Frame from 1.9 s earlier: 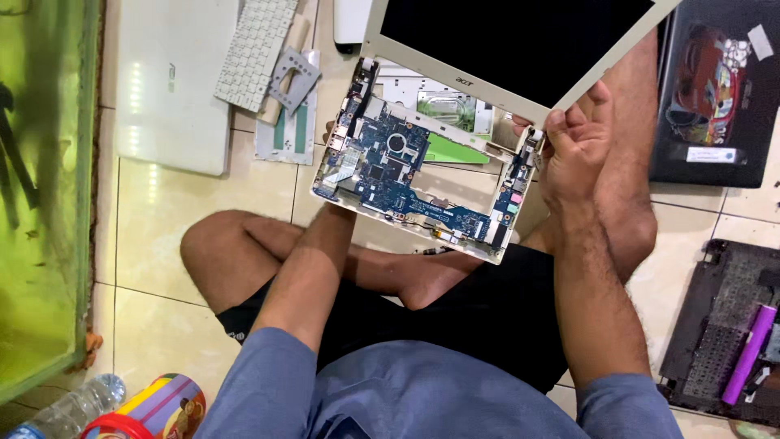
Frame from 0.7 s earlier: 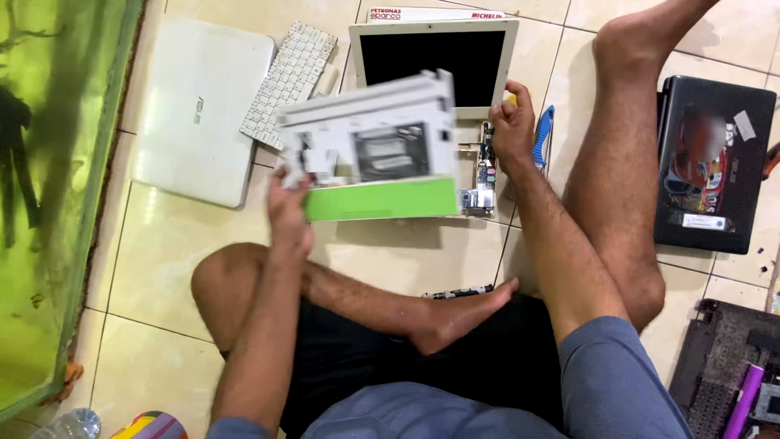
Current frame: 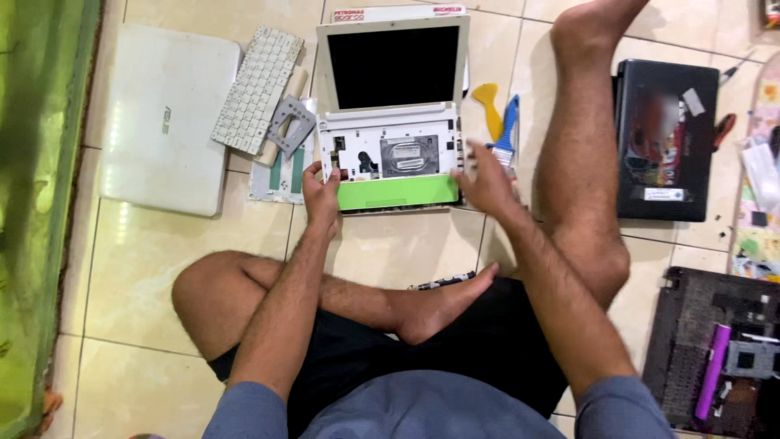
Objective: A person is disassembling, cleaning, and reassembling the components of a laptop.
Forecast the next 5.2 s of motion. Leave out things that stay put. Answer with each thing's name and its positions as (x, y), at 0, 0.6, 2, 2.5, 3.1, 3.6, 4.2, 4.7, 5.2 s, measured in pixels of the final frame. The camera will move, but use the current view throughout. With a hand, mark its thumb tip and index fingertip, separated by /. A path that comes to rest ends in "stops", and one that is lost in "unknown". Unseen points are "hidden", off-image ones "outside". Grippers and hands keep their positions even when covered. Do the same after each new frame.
white Acer netbook: (392, 112) (392, 112) (397, 119) (397, 120) (396, 125) (407, 144) (401, 199) (399, 207) (401, 198)
white and green palmrest cover: (392, 159) (394, 162) (399, 164) (399, 166) (399, 169) (413, 196) (405, 251) (401, 246) (404, 224)
left hand: (337, 168)/(322, 161) (327, 171)/(322, 163) (337, 166)/(333, 163) (336, 169)/(333, 164) (336, 181)/(328, 159) (326, 179)/(328, 163) (330, 222)/(329, 210) (328, 228)/(337, 210) (327, 224)/(338, 214)
right hand: (453, 175)/(467, 143) (446, 179)/(460, 153) (448, 178)/(467, 149) (446, 178)/(464, 154) (456, 133)/(459, 115) (487, 148)/(497, 119) (465, 200)/(470, 182) (465, 202)/(467, 188) (468, 215)/(461, 201)

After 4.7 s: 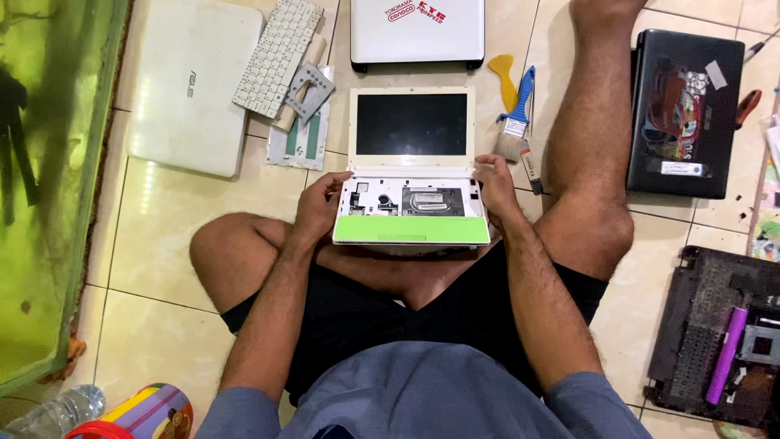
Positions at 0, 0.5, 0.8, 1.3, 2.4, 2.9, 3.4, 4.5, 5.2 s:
white Acer netbook: (412, 173) (414, 159) (412, 170) (412, 163) (411, 154) (413, 152) (412, 154) (409, 143) (411, 131)
white and green palmrest cover: (412, 210) (415, 183) hidden hidden hidden hidden hidden hidden hidden
black and silver screwdriver: (452, 251) (452, 251) (452, 251) (452, 251) (452, 251) (452, 251) (452, 251) (452, 251) (431, 240)
left hand: (342, 188)/(352, 171) (341, 180)/(351, 172) (347, 194)/(348, 196) (351, 192)/(348, 196) (356, 136)/(354, 129) (361, 117)/(343, 113) (358, 190)/(354, 179) (366, 179)/(346, 153) (328, 158)/(325, 149)
right hand: (477, 172)/(480, 158) (479, 180)/(473, 165) (467, 202)/(478, 199) (473, 171)/(480, 162) (455, 142)/(463, 119) (467, 179)/(477, 170) (471, 188)/(477, 168) (464, 179)/(471, 158) (436, 246)/(431, 239)

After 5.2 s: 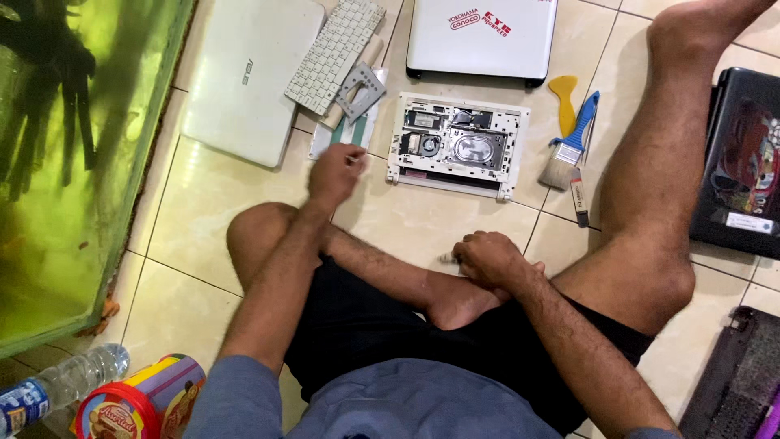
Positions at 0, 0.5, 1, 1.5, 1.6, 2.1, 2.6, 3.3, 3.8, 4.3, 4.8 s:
black and silver screwdriver: (461, 257) (478, 235) (480, 209) (475, 207) (473, 208) (472, 201) (474, 199) (477, 202) (476, 203) (526, 187) (537, 189)
left hand: (368, 161)/(366, 151) (340, 151)/(336, 148) (338, 148)/(337, 151) (351, 148)/(357, 159) (391, 171)/(396, 179) (433, 195)/(438, 192) (438, 197)/(440, 195) (436, 194)/(438, 195) (436, 201)/(437, 201) (433, 186)/(437, 168) (436, 202)/(438, 166)
right hand: (464, 264)/(460, 257) (481, 245)/(478, 230) (480, 219)/(481, 202) (480, 219)/(472, 193) (474, 219)/(472, 196) (483, 197)/(482, 194) (486, 197)/(487, 194) (488, 197)/(488, 195) (482, 207)/(482, 194) (531, 183)/(536, 182) (543, 184)/(547, 183)

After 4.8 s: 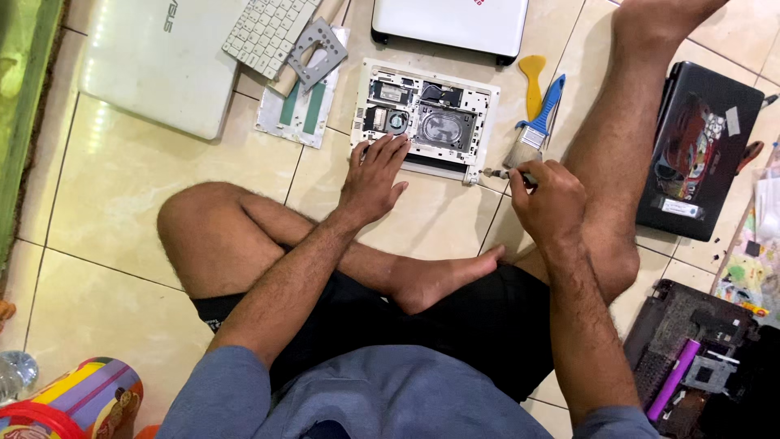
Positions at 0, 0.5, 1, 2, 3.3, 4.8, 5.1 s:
black and silver screwdriver: (511, 176) (497, 170) (492, 172) (489, 173) (497, 176) (477, 200) (510, 187)
left hand: (405, 184)/(408, 146) (406, 183)/(409, 145) (405, 174)/(408, 142) (294, 119)/(292, 123) (418, 183)/(416, 179) (429, 197)/(427, 194) (431, 187)/(430, 151)
right hand: (516, 170)/(520, 169) (503, 171)/(498, 171) (498, 176)/(487, 148) (496, 164)/(501, 139) (490, 178)/(497, 129) (479, 201)/(495, 192) (509, 187)/(524, 181)

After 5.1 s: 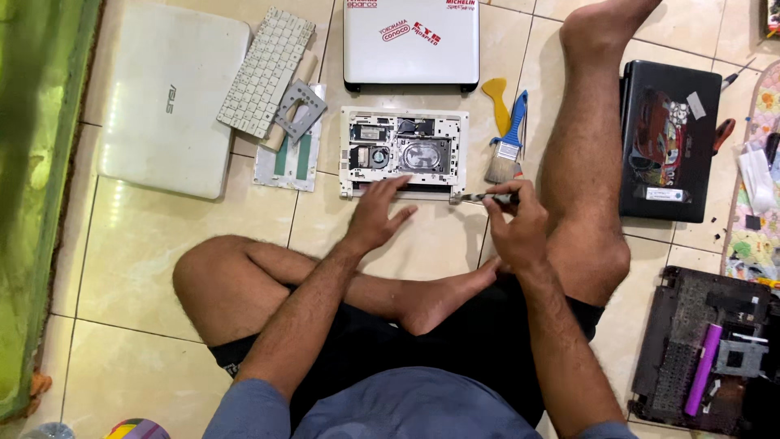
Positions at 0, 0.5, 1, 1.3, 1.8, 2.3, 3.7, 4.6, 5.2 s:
white Acer netbook: (403, 154) (403, 154) (404, 154) (405, 153) (405, 153) (405, 153) (405, 153) (409, 175) (404, 176)
black and silver screwdriver: (487, 198) (489, 192) (469, 191) (469, 186) (463, 192) hidden (474, 188) (463, 190) (463, 173)
grey metal drive bracket: (299, 111) (299, 111) (299, 111) (299, 111) (299, 111) (301, 111) (369, 155) (417, 187) (425, 181)
left hand: (416, 209)/(411, 177) (404, 200)/(400, 172) (404, 201)/(399, 172) (392, 190)/(393, 174) (293, 171)/(287, 166) (299, 140)/(296, 139) (349, 175)/(353, 177) (394, 204)/(388, 206) (409, 199)/(401, 194)
right hand: (487, 198)/(499, 190) (484, 195)/(492, 188) (469, 191)/(464, 178) (468, 181)/(470, 170) (467, 185)/(469, 171) (469, 186)/(468, 164) (473, 188)/(470, 156) (438, 192)/(443, 192) (452, 175)/(457, 177)

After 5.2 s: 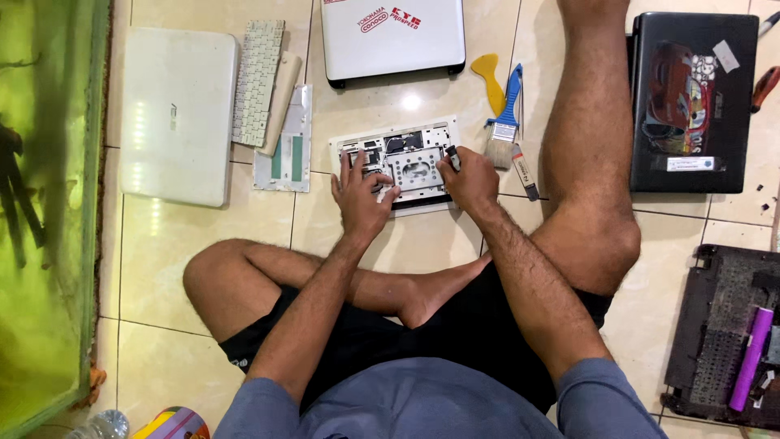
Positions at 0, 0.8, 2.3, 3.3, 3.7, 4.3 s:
left hand: (400, 190)/(392, 186) (402, 190)/(396, 186) (400, 189)/(398, 166) (400, 178)/(397, 158) (400, 177)/(396, 156) (404, 182)/(394, 182)

